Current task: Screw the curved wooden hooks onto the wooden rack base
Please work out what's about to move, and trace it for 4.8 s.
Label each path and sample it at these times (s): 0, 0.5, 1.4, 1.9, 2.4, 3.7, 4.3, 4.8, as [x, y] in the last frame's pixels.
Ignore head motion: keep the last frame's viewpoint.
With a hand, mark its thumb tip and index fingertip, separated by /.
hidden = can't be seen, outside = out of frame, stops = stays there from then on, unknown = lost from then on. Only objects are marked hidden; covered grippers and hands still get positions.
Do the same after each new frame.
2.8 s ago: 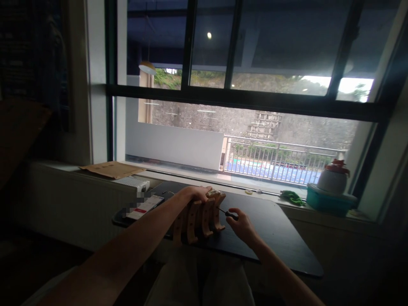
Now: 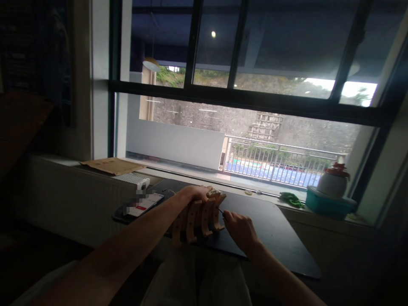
right hand: [226, 219]/[223, 218] [229, 216]/[228, 214] [229, 217]/[229, 221] [228, 217]/[228, 221] [226, 219]/[223, 218] [230, 218]/[228, 210] [231, 213]/[227, 214] [227, 220]/[223, 216]

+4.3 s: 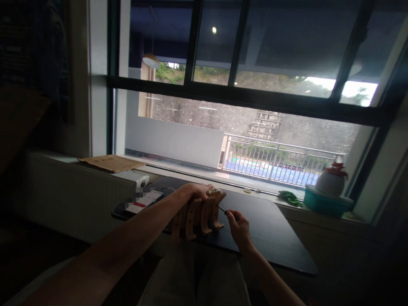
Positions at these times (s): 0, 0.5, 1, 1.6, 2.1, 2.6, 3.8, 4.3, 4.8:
wooden rack with curved hooks: [198, 215] [198, 215] [198, 216] [196, 215] [195, 216] [195, 217] [195, 207] [195, 207] [208, 207]
black-handled screwdriver: [226, 212] [226, 214] [226, 212] [232, 216] [227, 195] [220, 199] [226, 189] [226, 188] [237, 201]
right hand: [230, 211]/[226, 212] [226, 217]/[222, 214] [227, 217]/[223, 215] [234, 210]/[230, 218] [222, 202]/[221, 198] [216, 205]/[215, 205] [220, 191]/[221, 196] [220, 192]/[221, 194] [231, 196]/[232, 196]

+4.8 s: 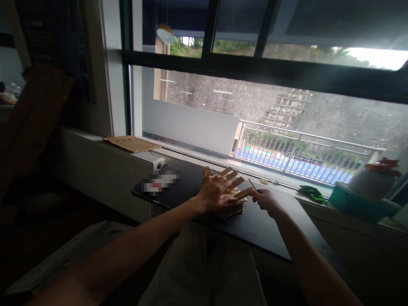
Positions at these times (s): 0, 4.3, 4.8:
wooden rack with curved hooks: [224, 194] [225, 172] [230, 170]
black-handled screwdriver: [256, 190] [239, 165] [241, 175]
left hand: [230, 198]/[235, 185] [215, 189]/[215, 182] [185, 153]/[184, 153]
right hand: [250, 185]/[250, 184] [241, 163]/[239, 168] unknown

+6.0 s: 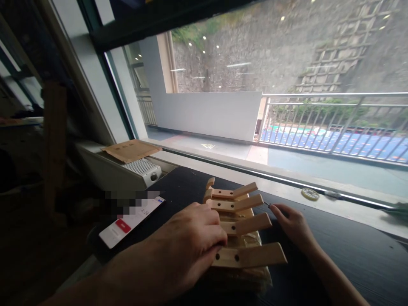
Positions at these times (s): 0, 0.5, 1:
left hand: [219, 251]/[231, 257] [214, 261]/[222, 270] [224, 254]/[229, 260]

